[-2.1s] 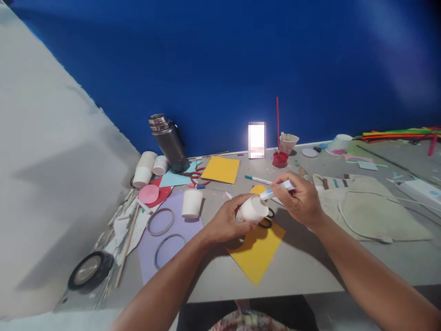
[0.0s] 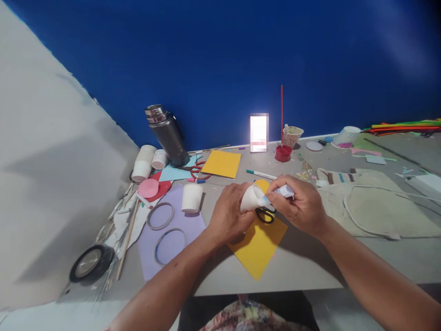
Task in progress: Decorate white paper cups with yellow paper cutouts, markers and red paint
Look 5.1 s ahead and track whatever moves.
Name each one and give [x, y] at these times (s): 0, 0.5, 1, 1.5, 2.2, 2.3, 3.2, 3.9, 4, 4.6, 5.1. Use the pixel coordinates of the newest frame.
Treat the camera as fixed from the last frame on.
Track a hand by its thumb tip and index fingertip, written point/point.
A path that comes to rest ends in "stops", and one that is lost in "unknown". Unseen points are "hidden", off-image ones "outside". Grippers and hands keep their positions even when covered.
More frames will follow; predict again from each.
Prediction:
white paper cup with marker drawings: [251, 199] [228, 180] [224, 181] [224, 183] [245, 183] [249, 185] stops
white and blue glue pen: [277, 195] [287, 167] [298, 182] [272, 193] [276, 157] [274, 156] [267, 159] [271, 160] [272, 160] [266, 168] [264, 167]
round yellow paper cone: [262, 186] [262, 186] [262, 186] [259, 189] [250, 168] [250, 167] [247, 170] stops
left hand: [249, 212]/[256, 188] [237, 191]/[233, 178] [227, 182]/[229, 176] [231, 185]/[225, 174] [241, 183]/[240, 168] [235, 176]/[236, 170] [242, 170]/[236, 176] [236, 171]/[234, 166] [237, 171]/[238, 164] [241, 175]/[245, 166] [241, 176]/[245, 167]
right hand: [269, 190]/[270, 195] [286, 162]/[287, 165] [275, 194]/[276, 191] [269, 194]/[268, 192] [254, 163]/[266, 165] [253, 163]/[264, 164] [247, 165]/[261, 166] [251, 165]/[261, 165] [252, 166]/[259, 165] [250, 175]/[250, 168] [252, 174]/[251, 164]

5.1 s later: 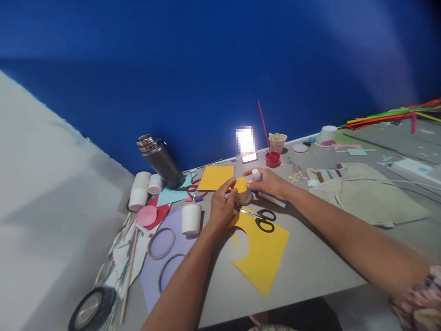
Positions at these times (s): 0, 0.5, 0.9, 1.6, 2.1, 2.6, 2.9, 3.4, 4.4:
white and blue glue pen: [256, 177] [252, 182] [254, 187] [252, 186] [251, 186] [253, 185] [255, 185] [256, 178] [259, 176]
left hand: [236, 189]/[238, 180] [238, 193]/[239, 183] [240, 195]/[241, 185] [239, 192]/[241, 188] [240, 194]/[245, 188] [241, 194]/[246, 187] [239, 195]/[245, 188] [238, 191]/[243, 187] [240, 188]/[234, 176]
right hand: [245, 186]/[243, 176] [253, 184]/[251, 183] [253, 190]/[250, 185] [249, 189]/[246, 183] [248, 188]/[246, 184] [248, 185]/[248, 185] [248, 182]/[250, 188] [254, 174]/[258, 183] [251, 179]/[257, 179]

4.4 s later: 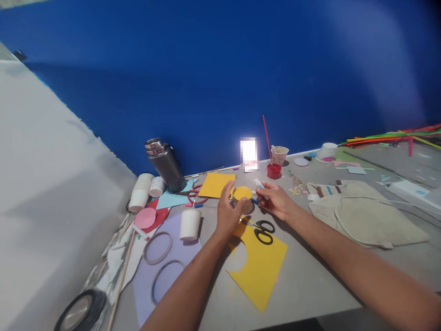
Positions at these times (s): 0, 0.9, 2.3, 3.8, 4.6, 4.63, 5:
white paper cup with marker drawings: [246, 204] [241, 203] [282, 187] [288, 180] [284, 175] [285, 175] [271, 183]
white and blue glue pen: [260, 187] [267, 187] [297, 182] [291, 179] [285, 189] [283, 191] [269, 214]
round yellow paper cone: [243, 193] [240, 192] [243, 174] [250, 168] [249, 165] [250, 165] [251, 172]
left hand: [241, 197]/[236, 184] [244, 205]/[231, 181] [256, 183]/[245, 160] [239, 154]/[252, 158] [258, 177]/[244, 155] [258, 178]/[244, 155] [243, 176]/[245, 152]
right hand: [253, 189]/[259, 189] [254, 187]/[264, 193] [281, 181]/[281, 200] [276, 170]/[276, 178] [269, 188]/[270, 198] [268, 189]/[269, 199] [267, 211]/[271, 216]

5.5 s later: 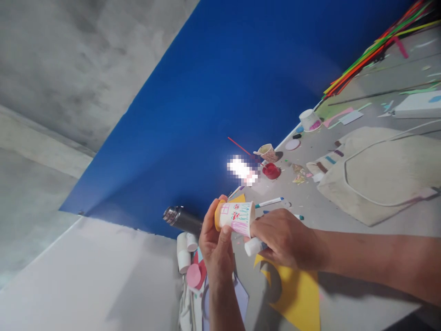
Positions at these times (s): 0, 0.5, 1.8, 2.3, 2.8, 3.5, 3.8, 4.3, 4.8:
white paper cup with marker drawings: [236, 218] [238, 218] [238, 215] [237, 216] [234, 229] [237, 229] [235, 225] [230, 215] [245, 203]
white and blue glue pen: [256, 246] [256, 247] [261, 233] [260, 232] [258, 252] [259, 251] [259, 238] [257, 211] [265, 200]
round yellow paper cone: [218, 215] [220, 216] [218, 215] [216, 215] [213, 226] [215, 225] [214, 226] [257, 263] [297, 298]
left hand: [226, 223]/[216, 202] [229, 224]/[217, 203] [198, 222]/[217, 202] [203, 217]/[218, 201] [199, 227]/[221, 210] [199, 224]/[223, 208] [195, 223]/[220, 204] [196, 226]/[213, 213] [254, 253]/[258, 260]
right hand: [256, 240]/[254, 242] [254, 240]/[253, 241] [253, 233]/[257, 238] [251, 233]/[254, 240] [258, 252]/[257, 256] [258, 251]/[257, 254] [249, 245]/[249, 244] [242, 228]/[255, 229] [248, 208]/[262, 209]

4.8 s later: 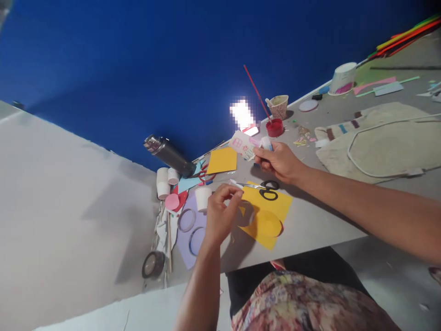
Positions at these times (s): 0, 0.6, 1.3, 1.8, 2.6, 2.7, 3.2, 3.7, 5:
white paper cup with marker drawings: [245, 145] [242, 156] [232, 177] [237, 173] [243, 167] [243, 166] [246, 165] [248, 159] [243, 166]
white and blue glue pen: [267, 146] [263, 149] [257, 162] [258, 160] stops
round yellow paper cone: [269, 224] [260, 227] [214, 186] [219, 180] [217, 170] [217, 169] [220, 168] [217, 161] [234, 171]
left hand: [240, 190]/[242, 196] [260, 224]/[263, 229] [209, 188]/[210, 188] [212, 182]/[210, 187] [181, 172]/[190, 158] [190, 173]/[194, 151] [211, 165]/[217, 152] [203, 176]/[194, 145] [246, 172]/[238, 170]
right hand: [248, 150]/[258, 156] [246, 156]/[256, 159] [245, 170]/[251, 174] [246, 167]/[251, 173] [249, 161]/[248, 169] [248, 162]/[248, 170] [247, 162]/[248, 169] [251, 157]/[246, 167] [259, 166]/[262, 164]

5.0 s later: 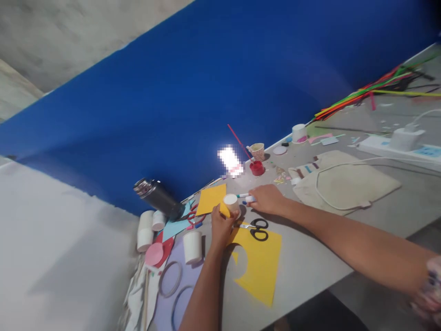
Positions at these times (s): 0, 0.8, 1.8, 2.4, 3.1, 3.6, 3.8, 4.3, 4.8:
white and blue glue pen: [250, 199] [240, 191] [243, 185] [237, 187] [240, 189] stops
round yellow paper cone: [225, 211] [224, 212] [216, 205] [225, 201] [230, 203] stops
left hand: [236, 211]/[228, 209] [235, 212]/[226, 205] [226, 205]/[218, 199] [232, 205]/[225, 196] [222, 203]/[221, 203] stops
right hand: [248, 204]/[251, 202] [236, 203]/[235, 198] [232, 191]/[236, 192] [222, 195]/[234, 195] [230, 196]/[239, 197] [231, 194]/[232, 197] stops

